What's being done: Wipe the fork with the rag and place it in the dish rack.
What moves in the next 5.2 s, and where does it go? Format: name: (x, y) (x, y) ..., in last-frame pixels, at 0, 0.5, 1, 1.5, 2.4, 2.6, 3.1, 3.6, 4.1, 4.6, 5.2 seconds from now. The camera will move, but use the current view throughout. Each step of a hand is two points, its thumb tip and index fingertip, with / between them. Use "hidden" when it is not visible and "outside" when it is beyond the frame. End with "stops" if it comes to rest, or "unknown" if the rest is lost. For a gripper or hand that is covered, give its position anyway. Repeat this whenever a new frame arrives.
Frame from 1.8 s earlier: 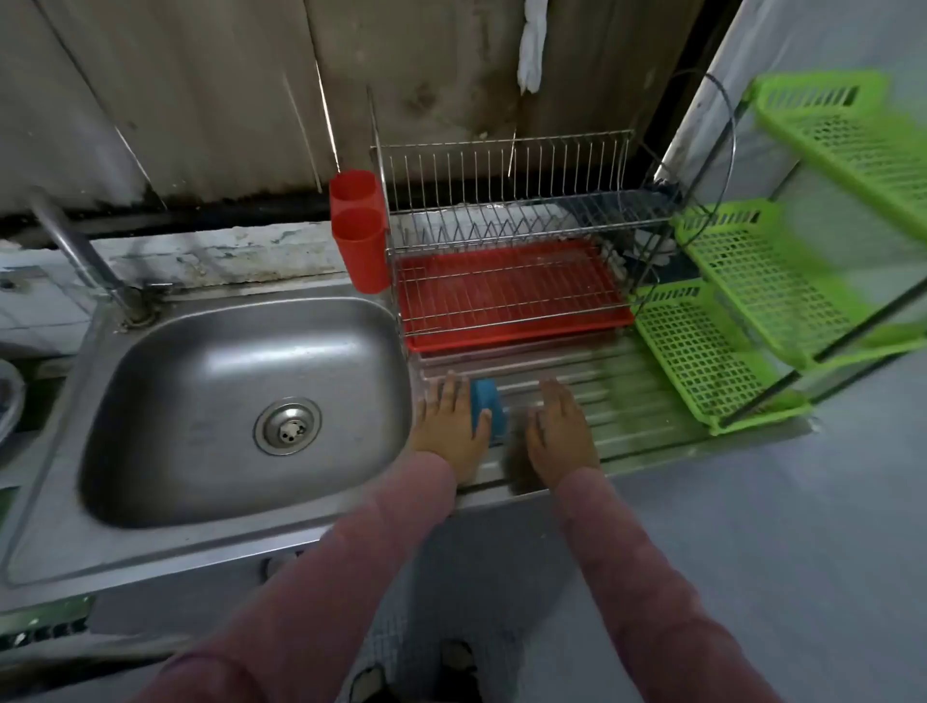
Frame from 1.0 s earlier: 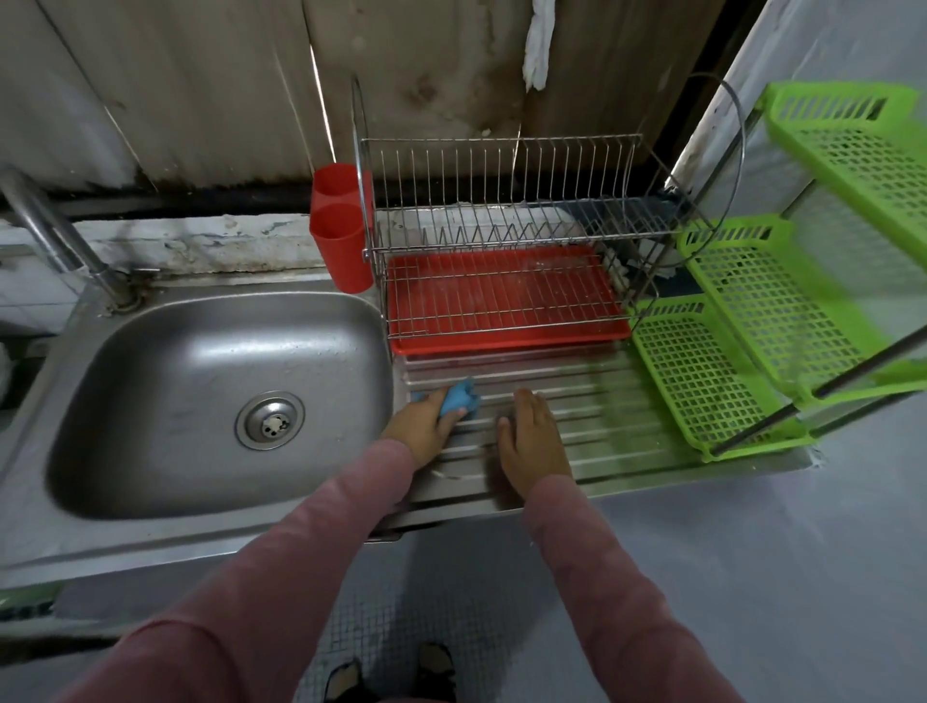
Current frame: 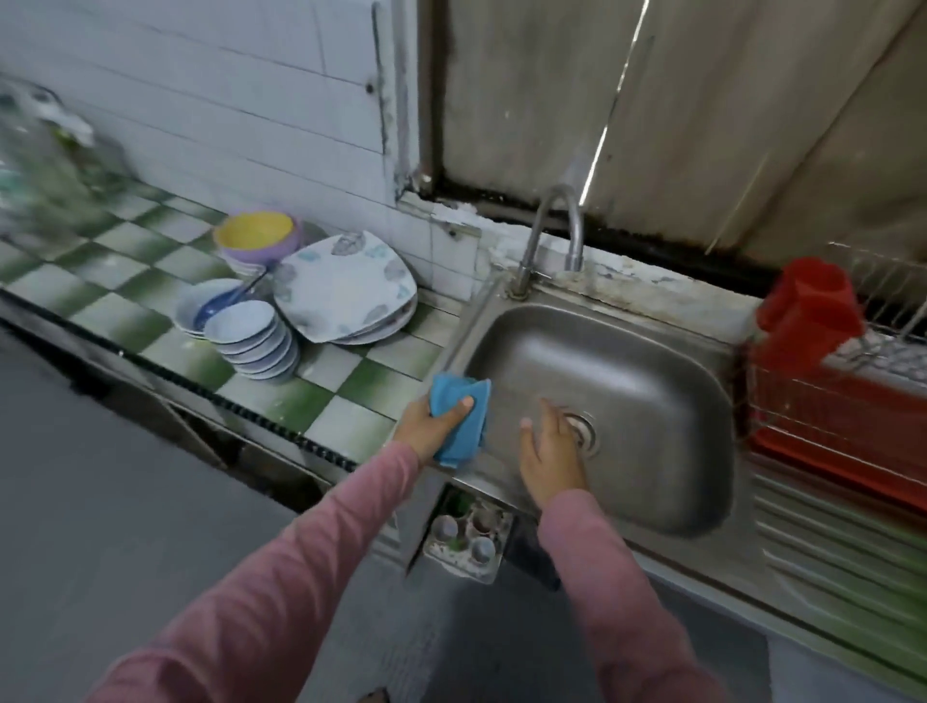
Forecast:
blue rag: (459, 417) (243, 378) (181, 299) (193, 268) (181, 249) (179, 249) (183, 238) (190, 194) (218, 137) (249, 170) (232, 172)
metal fork: hidden hidden hidden hidden (227, 306) (225, 306) (233, 301) (236, 218) (222, 199) (231, 199) (236, 190)
left hand: (469, 403)/(463, 405) (247, 357)/(244, 363) (180, 279)/(180, 290) (193, 249)/(194, 257) (185, 236)/(187, 239) (184, 235)/(188, 237) (187, 224)/(191, 230) (189, 179)/(194, 188) (211, 147)/(218, 137) (244, 186)/(256, 153) (229, 164)/(241, 184)
right hand: (525, 421)/(537, 399) (324, 366)/(341, 343) (289, 314)/(292, 324) (277, 281)/(283, 294) (240, 293)/(245, 283) (234, 296)/(240, 290) (241, 292)/(245, 282) (237, 231)/(230, 222) (213, 198)/(225, 188) (251, 183)/(233, 188) (257, 173)/(235, 181)

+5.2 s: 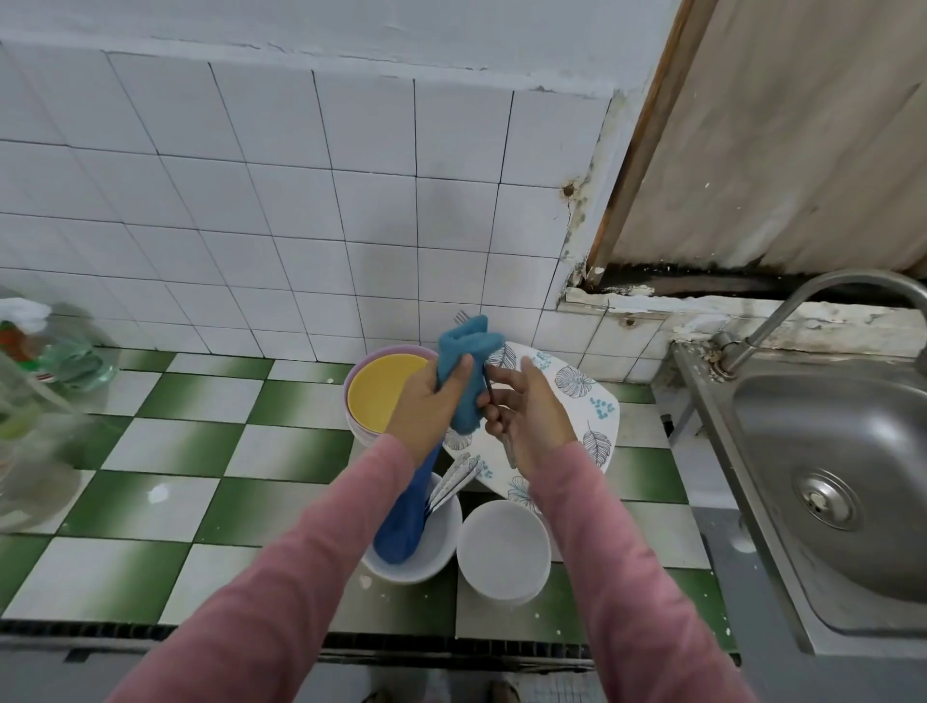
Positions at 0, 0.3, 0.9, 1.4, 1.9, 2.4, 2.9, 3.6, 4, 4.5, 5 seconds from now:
blue rag: (468, 364) (435, 355) (450, 371) (448, 369) (450, 370) (429, 367) (457, 366) (460, 403) (460, 405) (456, 404) (426, 383)
metal fork: (487, 388) (503, 397) (474, 378) (464, 383) (471, 386) (475, 393) (460, 355) (462, 380) (473, 360) (479, 354) (476, 333)
left hand: (469, 356)/(478, 374) (389, 327)/(437, 337) (411, 347)/(460, 351) (410, 331)/(459, 341) (420, 337)/(448, 345) (388, 336)/(437, 339) (419, 342)/(456, 352) (447, 354)/(466, 382) (447, 358)/(463, 383) (445, 359)/(456, 387) (403, 350)/(427, 365)
right hand: (514, 357)/(480, 375) (501, 402)/(497, 375) (501, 403)/(479, 370) (480, 393)/(497, 393) (488, 390)/(506, 405) (494, 393)/(507, 410) (469, 365)/(494, 365) (459, 381)/(464, 342) (479, 357)/(486, 322) (482, 354)/(500, 319) (496, 307)/(491, 303)

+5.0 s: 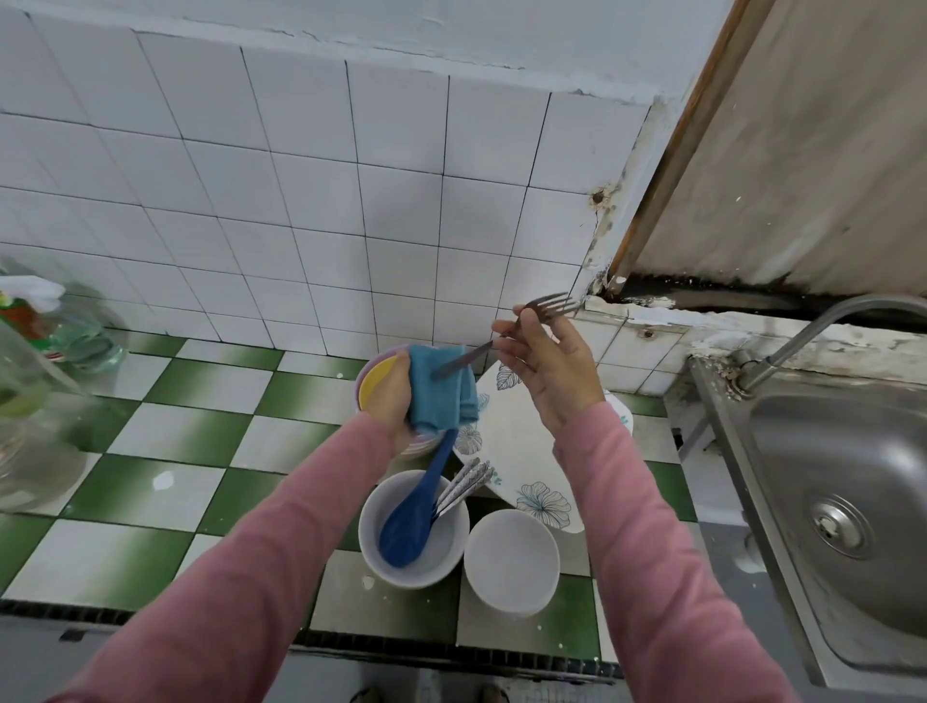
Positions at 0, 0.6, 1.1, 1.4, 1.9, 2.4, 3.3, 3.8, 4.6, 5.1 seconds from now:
blue rag: (442, 387) (435, 355) (452, 363) (462, 367) (450, 363) (443, 340) (469, 371) (440, 387) (459, 367) (554, 430)
metal fork: (500, 341) (490, 362) (464, 373) (462, 364) (460, 363) (485, 374) (487, 369) (492, 372) (487, 471) (618, 459)
left hand: (421, 352)/(443, 368) (397, 330)/(433, 339) (415, 333)/(451, 342) (428, 338)/(467, 352) (450, 350)/(457, 352) (442, 356)/(425, 313) (468, 371)/(458, 372) (439, 380)/(437, 393) (450, 347)/(454, 364) (560, 375)/(553, 403)
right hand: (521, 315)/(516, 311) (499, 390)/(488, 361) (490, 399)/(502, 390) (486, 395)/(506, 385) (481, 394)/(495, 391) (497, 360)/(495, 365) (506, 343)/(498, 362) (546, 336)/(534, 348) (463, 418)/(442, 421) (627, 441)/(612, 442)

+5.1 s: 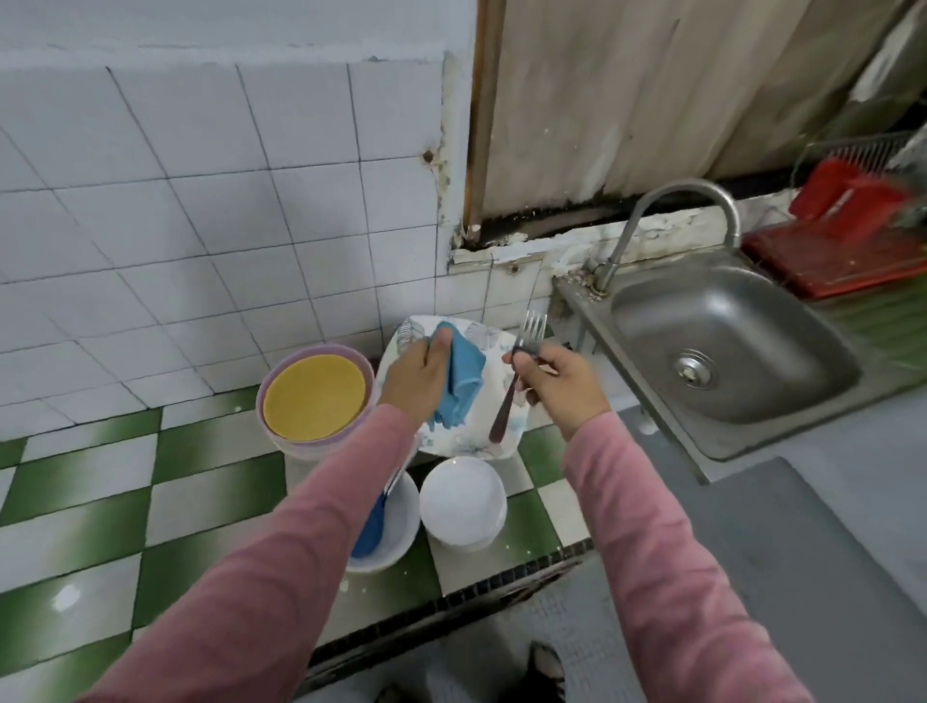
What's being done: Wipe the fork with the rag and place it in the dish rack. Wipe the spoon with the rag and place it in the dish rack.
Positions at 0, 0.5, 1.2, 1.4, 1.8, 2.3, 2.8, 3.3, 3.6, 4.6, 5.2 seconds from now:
blue rag: (458, 374) (752, 383) outside (926, 233) (877, 213) (842, 247) (814, 328) (732, 408) (630, 520) (331, 502) (279, 459)
metal fork: (516, 377) (873, 374) outside outside outside (918, 194) (918, 194) hidden hidden hidden hidden
blue plastic spoon: (374, 519) (374, 519) (374, 519) (374, 519) (374, 519) (374, 519) (374, 519) (374, 519) (374, 519) (374, 519) (364, 496)
left hand: (445, 324)/(450, 352) (776, 364)/(754, 368) outside/(924, 275) outside/(916, 215) (895, 189)/(866, 191) (858, 221)/(829, 233) (818, 302)/(803, 315) (737, 383)/(711, 391) (629, 496)/(604, 504) (315, 479)/(304, 495) (268, 441)/(260, 454)
right hand: (518, 359)/(506, 364) (841, 368)/(869, 383) outside outside outside (916, 222)/(924, 200) (864, 301)/(842, 306) (777, 376)/(751, 370) (671, 482)/(645, 467) (397, 445)/(387, 442) (360, 475)/(344, 462)

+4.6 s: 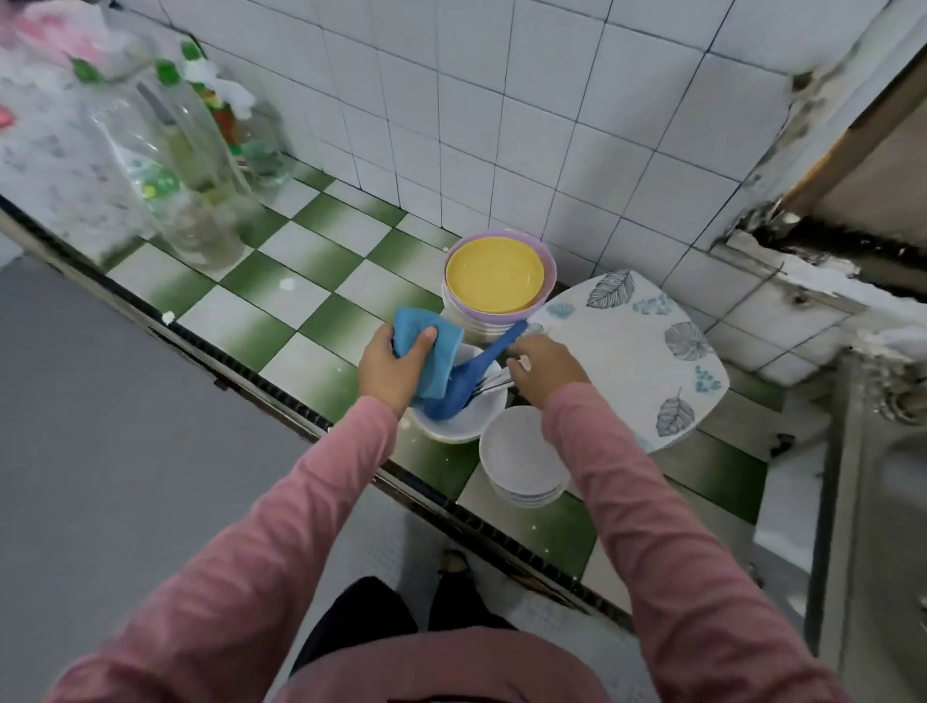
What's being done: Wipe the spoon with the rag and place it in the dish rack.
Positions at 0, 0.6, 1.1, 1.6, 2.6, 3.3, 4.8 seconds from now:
blue rag: (429, 351) (424, 292) (419, 263) (406, 246) (440, 241) (520, 238) (529, 175)
blue plastic spoon: (471, 373) (464, 379) (474, 358) (462, 309) (505, 290) (521, 276) (529, 266)
left hand: (431, 323)/(417, 329) (427, 271)/(417, 277) (425, 243)/(418, 246) (411, 225)/(409, 229) (448, 215)/(444, 219) (515, 266)/(533, 219) (531, 203)/(539, 157)
right hand: (514, 359)/(511, 352) (473, 361)/(472, 343) (485, 349)/(483, 342) (470, 320)/(469, 316) (504, 299)/(504, 297) (593, 247)/(518, 232) (538, 236)/(513, 245)

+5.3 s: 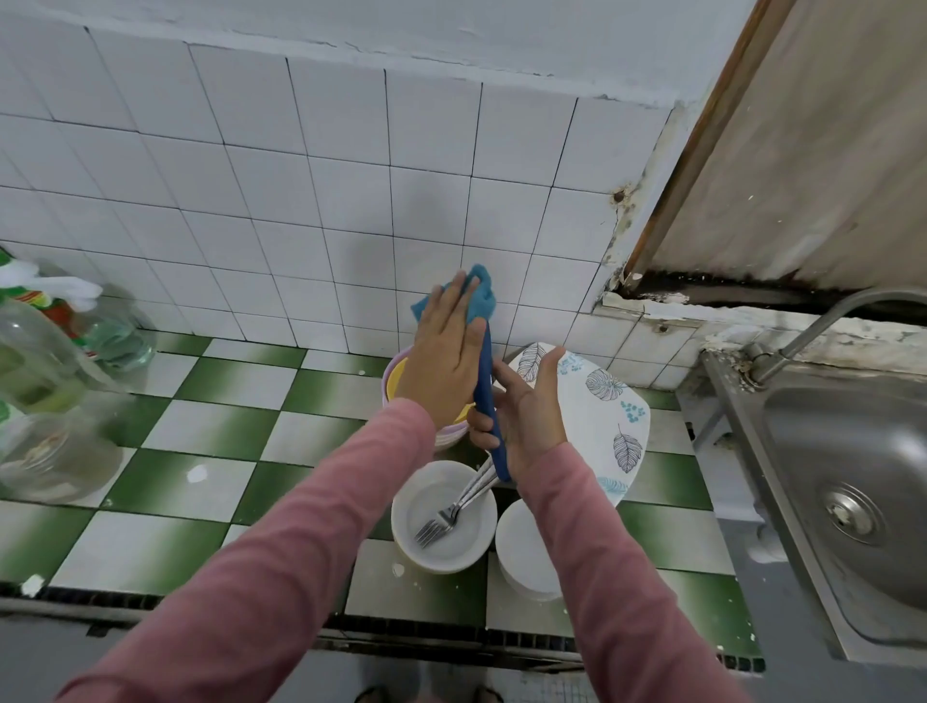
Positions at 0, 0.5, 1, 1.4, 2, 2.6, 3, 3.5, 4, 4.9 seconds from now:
blue rag: (468, 296) (463, 316) (465, 307) (492, 344) (469, 304) (480, 296) (488, 343) (505, 375) (466, 371) (490, 346)
blue plastic spoon: (485, 384) (482, 399) (478, 394) (485, 374) (483, 388) (493, 346) (499, 319) (525, 336) (552, 338) (495, 393)
left hand: (474, 321)/(466, 277) (466, 332)/(464, 300) (468, 324)/(465, 292) (501, 368)/(504, 327) (476, 320)/(471, 288) (473, 315)/(472, 278) (497, 377)/(504, 333) (492, 401)/(509, 360) (436, 335)/(460, 355) (499, 363)/(494, 316)
right hand: (553, 342)/(462, 353) (551, 359)/(462, 373) (553, 358)/(456, 368) (553, 346)/(471, 349) (543, 348)/(462, 354) (526, 335)/(452, 337) (550, 321)/(484, 324) (539, 321)/(514, 331) (568, 314)/(550, 321) (559, 350)/(484, 364)

